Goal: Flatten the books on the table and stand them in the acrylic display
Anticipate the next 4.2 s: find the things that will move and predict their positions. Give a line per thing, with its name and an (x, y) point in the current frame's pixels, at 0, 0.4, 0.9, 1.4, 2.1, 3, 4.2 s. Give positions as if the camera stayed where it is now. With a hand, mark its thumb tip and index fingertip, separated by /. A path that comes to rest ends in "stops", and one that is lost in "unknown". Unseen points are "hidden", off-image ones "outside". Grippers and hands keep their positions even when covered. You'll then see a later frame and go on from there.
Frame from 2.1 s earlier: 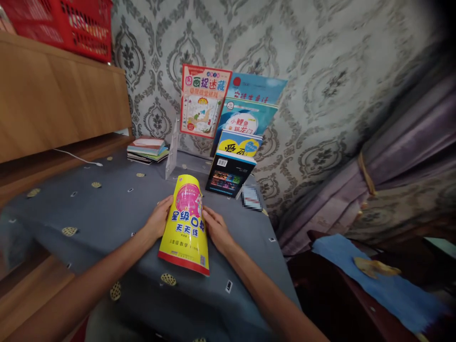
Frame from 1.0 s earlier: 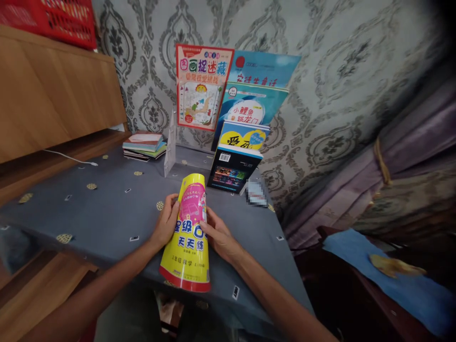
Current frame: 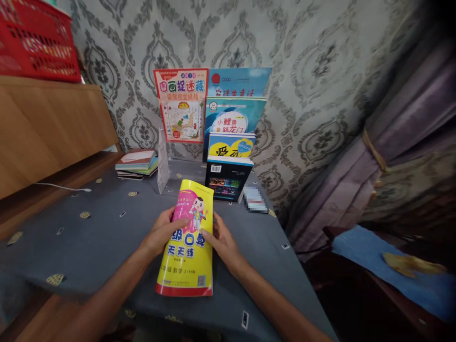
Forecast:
yellow math workbook: (190, 234) (186, 234) (177, 235) (167, 233) (165, 225) (166, 196) hidden
left hand: (193, 219)/(190, 212) (186, 215)/(186, 212) (163, 209)/(164, 208) (137, 208)/(153, 211) (139, 227)/(151, 209) (148, 197)/(152, 188) unknown
right hand: (201, 229)/(205, 208) (202, 228)/(201, 224) (199, 228)/(195, 219) (184, 235)/(183, 226) unknown

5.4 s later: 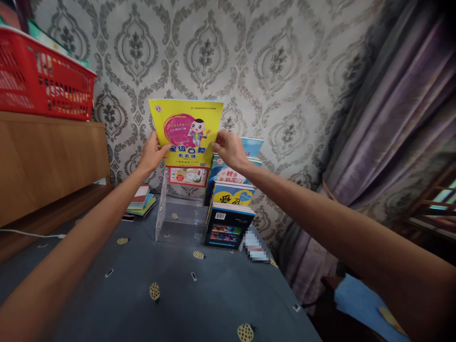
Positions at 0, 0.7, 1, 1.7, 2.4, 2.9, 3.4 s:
left hand: (171, 146)/(166, 135) (173, 147)/(169, 138) (174, 145)/(168, 139) (171, 144)/(167, 141) (171, 145)/(167, 143) (171, 144)/(168, 143) (175, 145)/(172, 145)

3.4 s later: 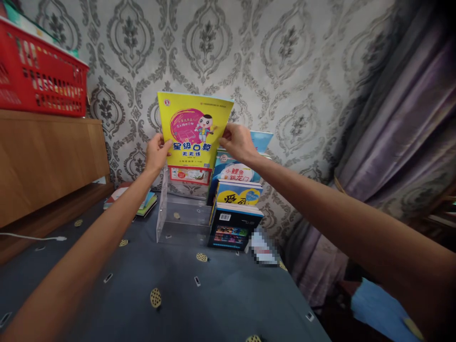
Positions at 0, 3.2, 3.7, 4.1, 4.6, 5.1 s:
yellow math workbook: (194, 134) (192, 149) (191, 153) stops
right hand: (222, 140)/(217, 139) (218, 129)/(216, 123) (220, 128)/(213, 131) (219, 126)/(214, 129) (219, 124)/(217, 132) (219, 122)/(219, 132)

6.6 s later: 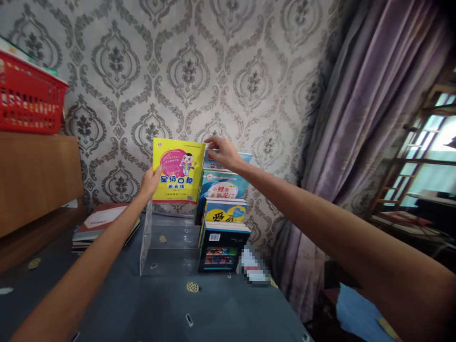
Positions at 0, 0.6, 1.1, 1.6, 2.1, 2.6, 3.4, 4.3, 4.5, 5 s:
brown and white hidden-picture book: (103, 218) (103, 218) (103, 218) (103, 218) (103, 218) (106, 219) (100, 232) (104, 320) outside outside
left hand: (162, 165)/(163, 168) (161, 167)/(165, 170) (157, 166)/(161, 170) (120, 214)/(122, 218) (108, 234)/(108, 230) (125, 225)/(119, 222) (103, 241)/(108, 239) (136, 310)/(131, 310) (124, 295)/(116, 300) (102, 309)/(93, 303)
right hand: (211, 153)/(203, 144) (208, 146)/(200, 143) (214, 144)/(206, 142) (181, 320)/(167, 319) (166, 341)/outside (167, 341)/outside outside outside outside (177, 333)/(166, 330)

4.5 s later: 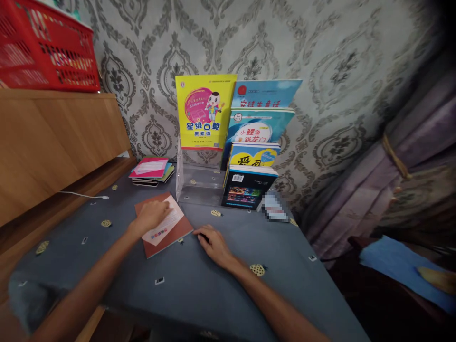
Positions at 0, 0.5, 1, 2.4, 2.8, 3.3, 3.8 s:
brown and white hidden-picture book: (162, 223) (175, 233) (234, 254) (240, 254) (239, 248) (229, 247) (226, 249)
left hand: (170, 209)/(165, 212) (158, 214)/(152, 211) (184, 240)/(181, 238) (207, 237)/(210, 228) (215, 235)/(217, 226) (195, 229)/(198, 221) (194, 230)/(198, 222)
right hand: (199, 237)/(191, 236) (205, 232)/(197, 229) (194, 248)/(188, 245) (236, 234)/(238, 222) (236, 234)/(238, 223) (236, 235)/(238, 222) (239, 259)/(235, 238)

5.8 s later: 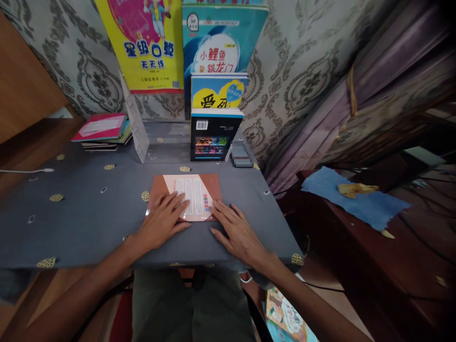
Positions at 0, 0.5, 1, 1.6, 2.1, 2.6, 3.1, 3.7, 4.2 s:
brown and white hidden-picture book: (185, 198) (187, 205) (185, 211) (185, 212) (186, 213) (186, 208) (185, 213) (175, 234) (183, 200)
left hand: (191, 226)/(190, 204) (183, 218)/(187, 206) (184, 208)/(191, 204) (165, 194)/(166, 186) (166, 194)/(167, 185) (207, 230)/(212, 214) (200, 262)/(218, 247) (163, 269)/(185, 244) (187, 149)/(182, 150)
right hand: (213, 228)/(207, 208) (198, 255)/(195, 235) (167, 266)/(167, 253) (161, 188)/(154, 179) (204, 180)/(193, 173) (201, 182)/(193, 173) (199, 192)/(191, 182) (212, 235)/(198, 218) (210, 222)/(214, 230)

